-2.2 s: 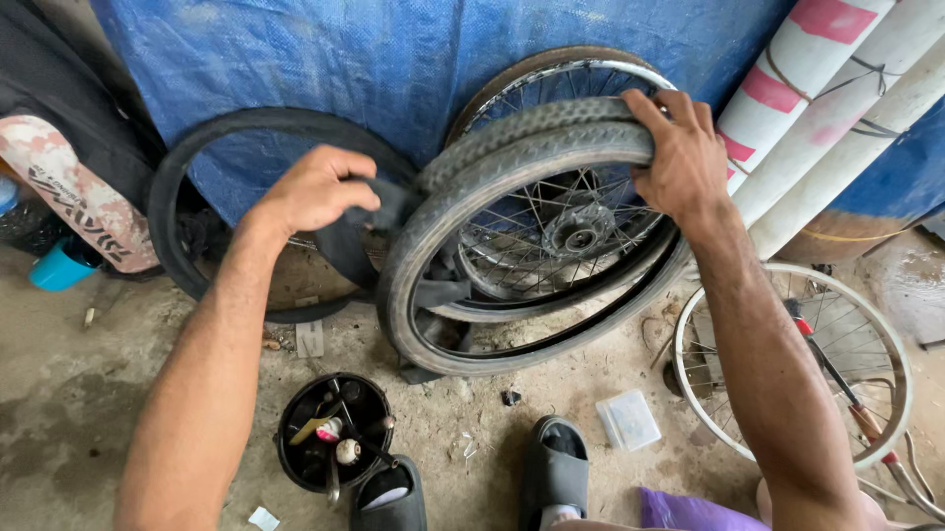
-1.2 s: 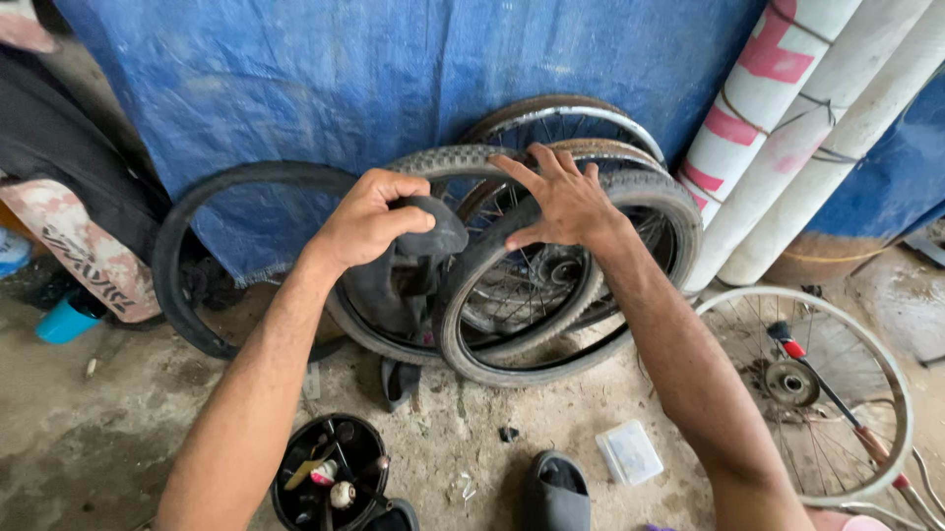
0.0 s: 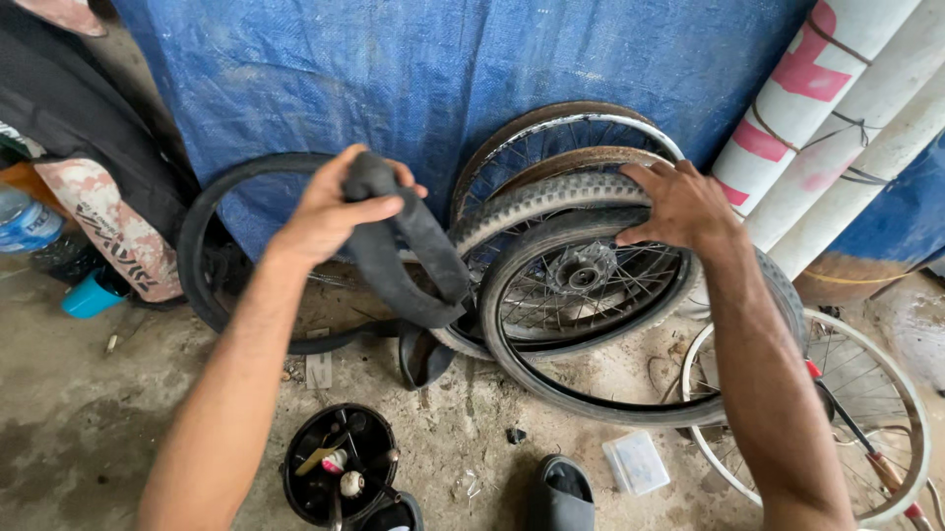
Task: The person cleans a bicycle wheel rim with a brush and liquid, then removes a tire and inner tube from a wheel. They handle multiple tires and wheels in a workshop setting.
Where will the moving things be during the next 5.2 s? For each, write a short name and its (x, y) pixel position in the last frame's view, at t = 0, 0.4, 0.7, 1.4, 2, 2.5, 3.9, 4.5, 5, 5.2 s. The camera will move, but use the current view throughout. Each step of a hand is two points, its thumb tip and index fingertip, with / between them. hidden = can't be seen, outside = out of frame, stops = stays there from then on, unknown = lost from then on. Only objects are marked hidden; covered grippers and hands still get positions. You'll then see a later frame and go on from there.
flat black inner tube: (402, 258) (451, 255) (454, 232) (475, 195) (443, 165) (484, 183) (686, 101) (606, 158) stops
worn black tire: (638, 317) (622, 314) (622, 314) (622, 314) (622, 314) (622, 314) (622, 314) (604, 312) (606, 292) (584, 299)
knobby tread tire: (561, 265) (563, 271) (563, 271) (563, 271) (563, 271) (563, 271) (563, 271) (541, 261) (569, 265) (579, 273)
left hand: (397, 205)/(392, 169) (485, 206)/(466, 184) (479, 180)/(460, 160) (488, 292)/(472, 220) (457, 173)/(464, 174) (452, 162)/(468, 155) (589, 148)/(602, 104) (571, 219)/(543, 164) (594, 222)/(575, 187) (595, 210)/(566, 202)
right hand: (622, 252)/(622, 170) (562, 259)/(554, 180) (451, 282)/(464, 263) (519, 139)/(503, 138) (486, 270)/(483, 225) (494, 184)/(494, 171) (757, 68)/(732, 59) (660, 267)/(660, 217) (660, 244)/(658, 218) (635, 249)/(634, 216)

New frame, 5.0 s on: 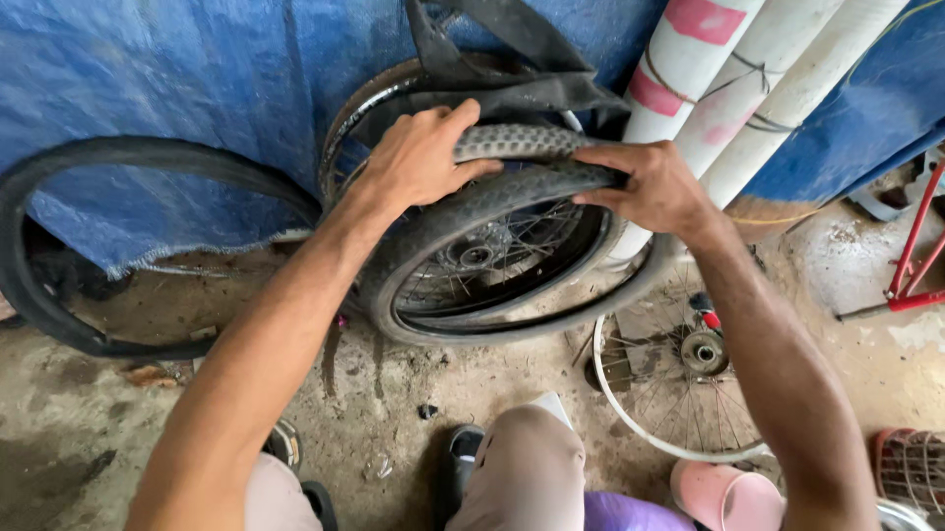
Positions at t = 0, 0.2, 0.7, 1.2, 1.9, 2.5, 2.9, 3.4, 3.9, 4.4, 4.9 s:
rounded black inner tube: (155, 248) (155, 248) (155, 248) (155, 248) (155, 248) (183, 227) (156, 204) (186, 221) (313, 237) (439, 86) (576, 5)
worn black tire: (520, 254) (494, 264) (482, 259) (507, 252) stops
knobby tread tire: (472, 226) (485, 235) (485, 233) (509, 226) stops
left hand: (498, 170)/(472, 124) (495, 156)/(461, 145) (462, 213)/(449, 159) (416, 216)/(401, 156) (232, 268)/(222, 254) (243, 323)/(244, 304) (208, 280)/(212, 278) (128, 251)/(99, 226) (227, 248)/(189, 213) (327, 215)/(290, 141) (461, 85)/(448, 35)
right hand: (578, 191)/(576, 158) (548, 200)/(545, 159) (538, 196)/(543, 145) (514, 217)/(505, 145) (296, 227)/(284, 192) (301, 218)/(308, 193) (239, 182)/(221, 182) (126, 201)/(65, 184) (240, 260)/(197, 202) (486, 23)/outside outside

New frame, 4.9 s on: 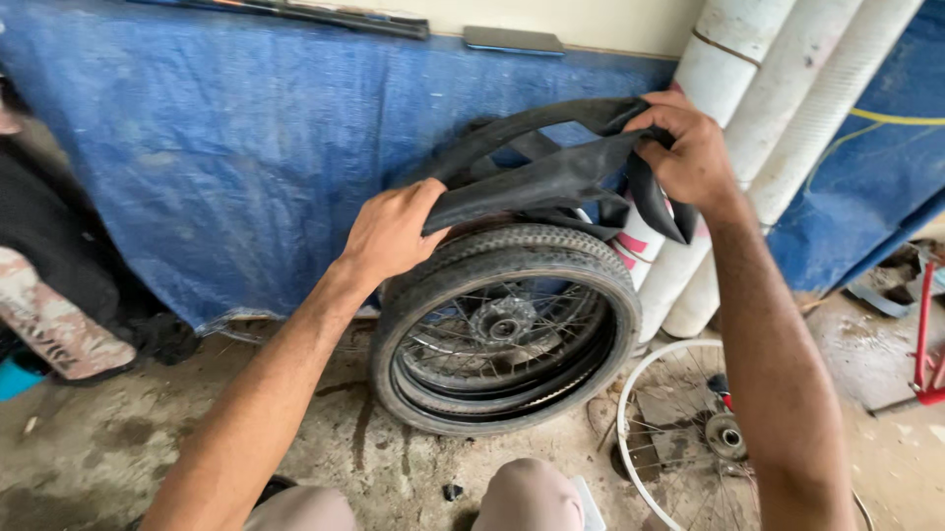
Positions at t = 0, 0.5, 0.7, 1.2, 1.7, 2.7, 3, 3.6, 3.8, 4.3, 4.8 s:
rounded black inner tube: (539, 165) (525, 196) (514, 207) (509, 216) (516, 226) stops
white paper strip: (245, 441) (245, 441) (245, 441) (245, 441) (245, 441) (245, 441) (245, 441) (245, 441) (254, 442) (257, 454) (243, 480)
small magenta scrap: (377, 408) (377, 408) (377, 408) (377, 408) (377, 408) hidden hidden hidden hidden (281, 430) (278, 438)
orange-brown scrap: (188, 461) (188, 461) (188, 461) (188, 461) (188, 461) (188, 461) (188, 461) (238, 463) hidden hidden hidden
left hand: (448, 228)/(438, 197) (490, 221)/(501, 211) (521, 267)/(506, 219) (509, 275)/(506, 229) (397, 298)/(391, 259) (263, 464)/(256, 429) (265, 463)/(250, 433) (235, 464)/(230, 449) (219, 472)/(223, 462) (217, 480)/(224, 468) (239, 479)/(244, 465)
right hand: (645, 148)/(631, 129) (659, 202)/(639, 187) (639, 225)/(630, 211) (621, 219)/(610, 204) (454, 262)/(438, 251) (364, 396)/(356, 391) (384, 395)/(380, 383) (311, 423)/(307, 422) (281, 439)/(272, 437) (282, 431)/(271, 417) (284, 439)/(278, 437)

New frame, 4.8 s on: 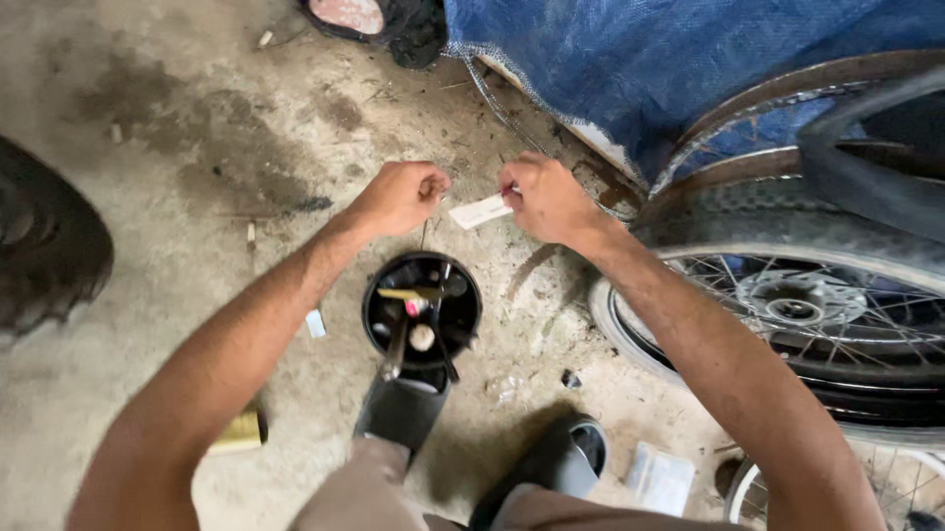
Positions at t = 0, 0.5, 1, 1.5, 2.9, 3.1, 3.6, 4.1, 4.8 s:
round black tool can: (422, 308) (422, 308) (422, 308) (422, 308) (422, 308) (422, 308) (422, 308) (422, 308) (347, 302)
white paper strip: (480, 211) (507, 312) (435, 368) (403, 395) (398, 379) (367, 377) (408, 375) (429, 368) (406, 360)
small magenta scrap: (508, 192) (482, 278) (462, 343) hidden hidden hidden hidden (430, 410) (400, 399)
small white wrapper: (314, 323) hidden hidden hidden (254, 331) (266, 329) hidden hidden hidden
clear plastic scrap: (506, 389) (506, 389) (506, 389) (506, 389) (506, 389) (506, 389) (506, 389) (410, 400) hidden
left hand: (436, 196)/(445, 186) (432, 281)/(436, 278) (384, 303)/(385, 293) (386, 304)/(387, 293) (233, 333)/(235, 319) (254, 337)/(257, 327) (349, 392)/(348, 383) (416, 410)/(411, 372) (325, 349)/(317, 347)
right hand: (510, 196)/(507, 190) (540, 294)/(534, 285) (468, 355)/(468, 347) (430, 392)/(429, 376) (408, 386)/(410, 371) (389, 383)/(391, 373) (410, 387)/(418, 378) (432, 395)/(439, 392) (405, 382)/(407, 378)

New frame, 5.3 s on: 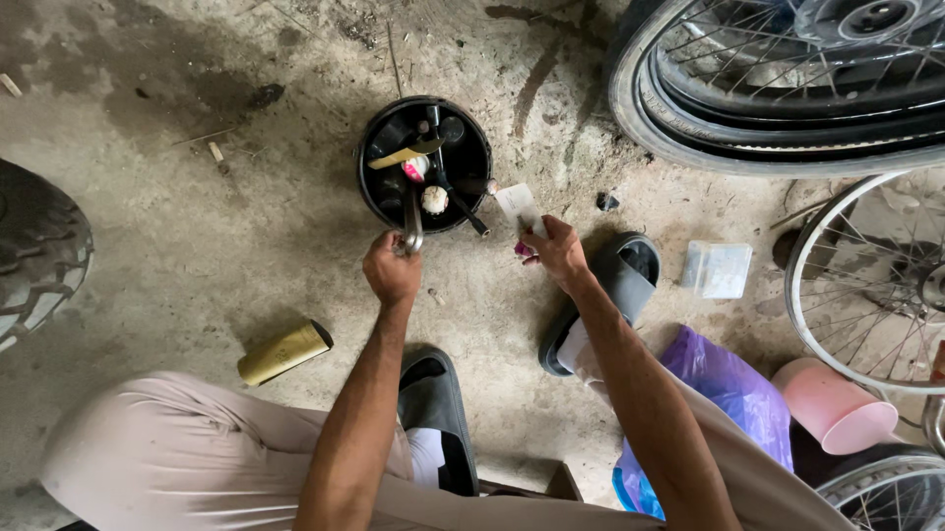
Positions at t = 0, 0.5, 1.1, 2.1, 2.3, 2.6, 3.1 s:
white paper strip: (520, 208) (520, 210) (558, 198) (587, 183) (590, 167) (601, 108) outside
small magenta scrap: (524, 251) (523, 252) hidden hidden hidden (606, 164) hidden
left hand: (412, 239)/(402, 234) (406, 226)/(401, 225) (421, 231)/(376, 212) (550, 232)/(542, 225) (564, 209)/(558, 200) (592, 150)/(596, 141) outside/(884, 9)
right hand: (524, 234)/(524, 231) (524, 236)/(525, 233) (566, 225)/(574, 218) (605, 197)/(607, 192) (598, 186)/(602, 178) (617, 151)/(630, 130) (933, 9)/outside

